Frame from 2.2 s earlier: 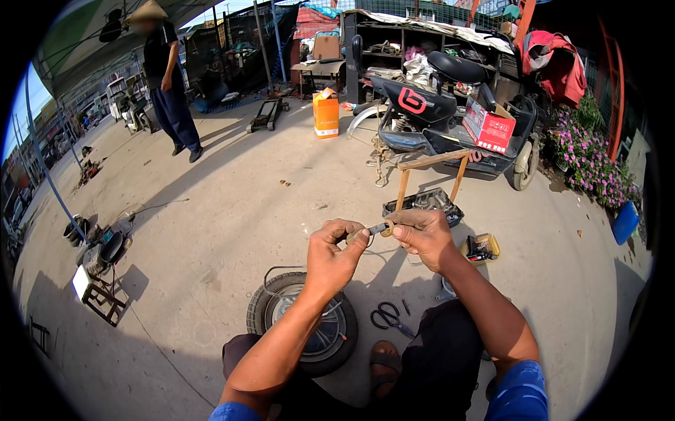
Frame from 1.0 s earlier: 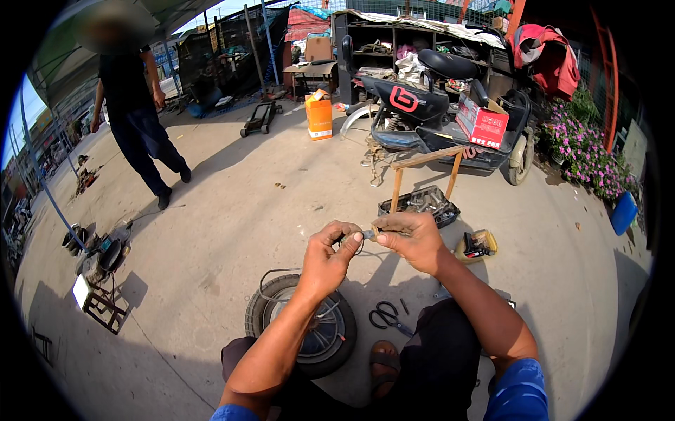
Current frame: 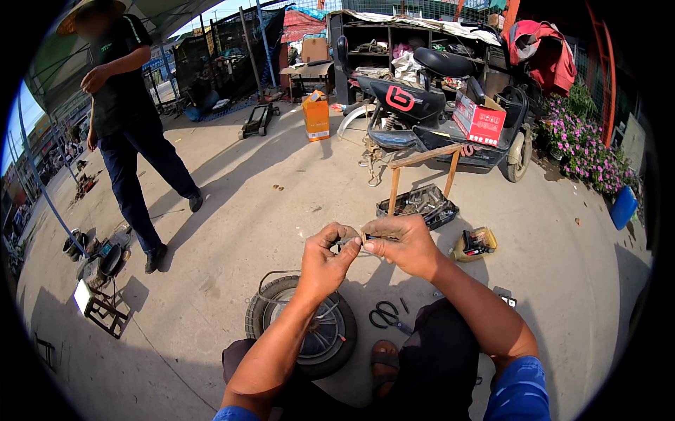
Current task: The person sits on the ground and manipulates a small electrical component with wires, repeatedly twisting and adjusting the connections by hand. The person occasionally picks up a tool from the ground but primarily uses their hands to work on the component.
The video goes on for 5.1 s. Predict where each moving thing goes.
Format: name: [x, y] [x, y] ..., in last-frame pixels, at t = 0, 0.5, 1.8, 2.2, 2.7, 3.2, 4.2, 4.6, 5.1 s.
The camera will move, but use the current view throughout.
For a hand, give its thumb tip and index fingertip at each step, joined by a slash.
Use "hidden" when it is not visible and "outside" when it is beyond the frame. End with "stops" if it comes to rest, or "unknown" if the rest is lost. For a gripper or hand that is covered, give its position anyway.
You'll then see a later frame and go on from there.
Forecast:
motor cable with connector and wire terminals: [354, 241] [349, 243] [350, 241] [349, 242] [354, 235] [352, 239] [366, 229] [359, 235] [361, 234]
thin metal washer: [363, 238] [357, 240] [362, 234] [360, 236] [364, 229] [358, 235] [380, 226] [369, 233] [369, 230]
right hand: [367, 246]/[366, 234] [362, 251]/[361, 235] [361, 243]/[364, 229] [361, 244]/[364, 232] [366, 238]/[369, 222] [363, 246]/[364, 229] [377, 232]/[376, 222] [367, 242]/[367, 228] [367, 242]/[368, 228]

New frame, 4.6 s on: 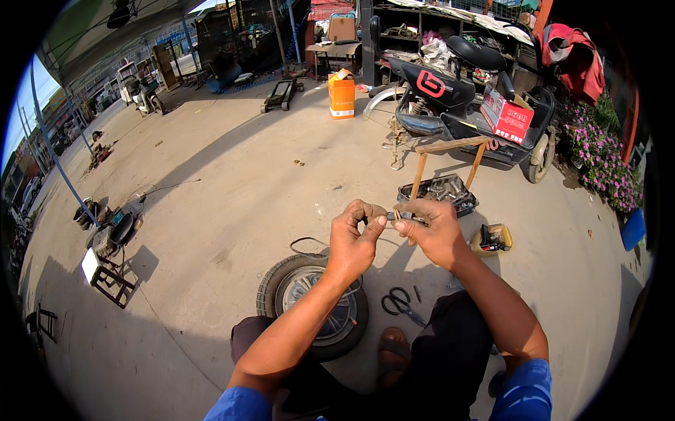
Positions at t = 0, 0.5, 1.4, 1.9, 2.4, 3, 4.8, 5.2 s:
motor cable with connector and wire terminals: [387, 217] [390, 215] [386, 218] [390, 218] [393, 215] [394, 215] [376, 205] [350, 200]
thin metal washer: [398, 216] [399, 213] [394, 217] [401, 214] [415, 209] [414, 210] [446, 198] [479, 284]
left hand: [384, 218]/[383, 220] [384, 217]/[382, 216] [397, 221]/[393, 209] [387, 218]/[388, 218] [380, 216]/[387, 220] [383, 227]/[386, 226] [379, 215]/[368, 230] [349, 206]/[343, 230]
right hand: [396, 224]/[396, 210] [396, 224]/[396, 210] [401, 218]/[395, 221] [402, 211]/[400, 215] [416, 197]/[413, 204] [415, 197]/[412, 205] [452, 194]/[436, 202] [479, 284]/[475, 289]

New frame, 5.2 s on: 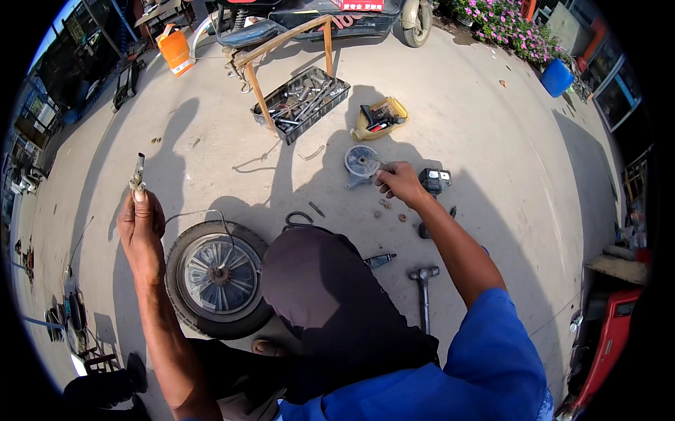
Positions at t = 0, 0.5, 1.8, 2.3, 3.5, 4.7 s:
motor cable with connector and wire terminals: [138, 179] [138, 189] [153, 186] [186, 172] [211, 163] [198, 178]
thin metal washer: [378, 174] [402, 216] hidden hidden hidden hidden
rusty flanged axle nut: [385, 203] [385, 203] [385, 203] [388, 189] [273, 157] [387, 204]
left hand: [138, 186]/[153, 212] [141, 194]/[155, 219] [156, 191]/[170, 213] [184, 183]/[189, 215] [202, 175]/[206, 201] [196, 187]/[201, 214]
right hand: [378, 173]/[377, 180] [402, 218]/[402, 217] [392, 198]/[390, 198] [387, 182]/[385, 182] [280, 125]/[260, 146] [388, 208]/[391, 204]

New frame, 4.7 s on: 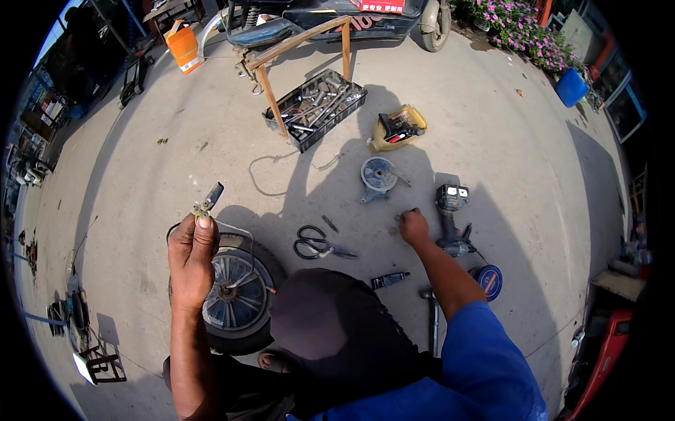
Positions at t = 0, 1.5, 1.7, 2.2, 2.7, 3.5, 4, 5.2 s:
motor cable with connector and wire terminals: [206, 204] [214, 201] [219, 197] [228, 208] [229, 207] [215, 196] [223, 212] [210, 212]
rusty flanged axle nut: [402, 218] [251, 187] [239, 184] [243, 197] [253, 188] [254, 195] [247, 208] [241, 203]
left hand: [204, 215]/[210, 242] [209, 216]/[221, 240] [212, 217]/[225, 239] [225, 220]/[237, 239] [220, 223]/[235, 222] [213, 211]/[227, 214] [225, 217]/[228, 234] [217, 219]/[221, 207]
right hand: [402, 222]/[405, 217] [256, 172]/[246, 179] [251, 174]/[238, 173] [235, 204]/[237, 188] [250, 190]/[252, 185] [259, 184]/[252, 173] [241, 215]/[244, 209] [248, 229]/[247, 208]

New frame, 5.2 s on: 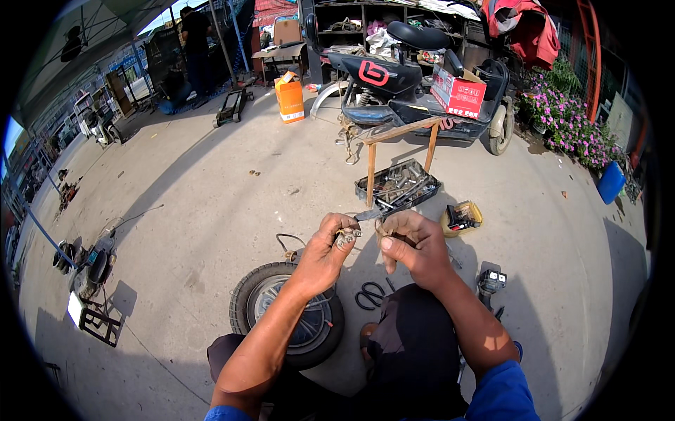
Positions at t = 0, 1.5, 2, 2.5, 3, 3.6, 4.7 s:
motor cable with connector and wire terminals: [351, 229] [363, 233] [359, 235] [357, 226] [358, 225] [360, 220] [368, 222]
left hand: [360, 234]/[357, 229] [362, 244]/[371, 231] [352, 220]/[361, 233] [357, 225]/[360, 222] [345, 221]/[361, 227] [348, 223]/[343, 239] [364, 232]/[362, 229]
right hand: [384, 243]/[383, 232] [396, 215]/[388, 224] [386, 237]/[382, 237] [379, 227]/[374, 228] [386, 219]/[380, 224] [382, 220]/[376, 222] [373, 232]/[372, 228]

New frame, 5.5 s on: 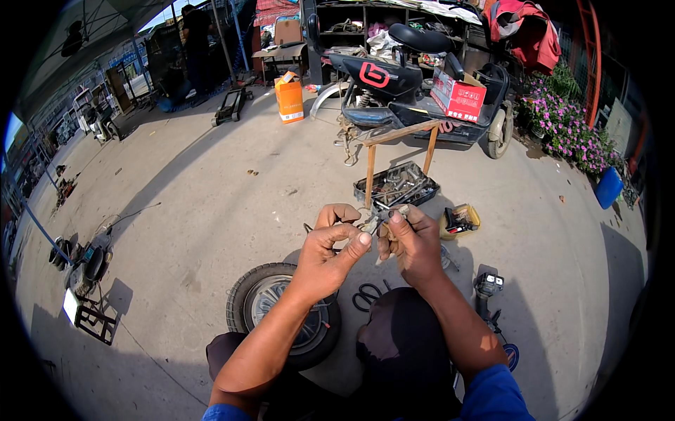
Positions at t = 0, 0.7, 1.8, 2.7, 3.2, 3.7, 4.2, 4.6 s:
motor cable with connector and wire terminals: [371, 222] [364, 234] stops
rusty flanged axle nut: [386, 219] [380, 228] stops
left hand: [369, 239]/[367, 245] [366, 245]/[356, 254] [368, 252]/[367, 241] [363, 243]/[364, 235] [362, 246]/[362, 241] [364, 245]/[367, 234] stops
right hand: [396, 212]/[385, 220] [384, 222]/[373, 222] [380, 233]/[372, 225] [380, 232]/[371, 225] [380, 234]/[372, 227] [382, 224]/[373, 229] [383, 222]/[373, 232] [384, 222]/[375, 234]

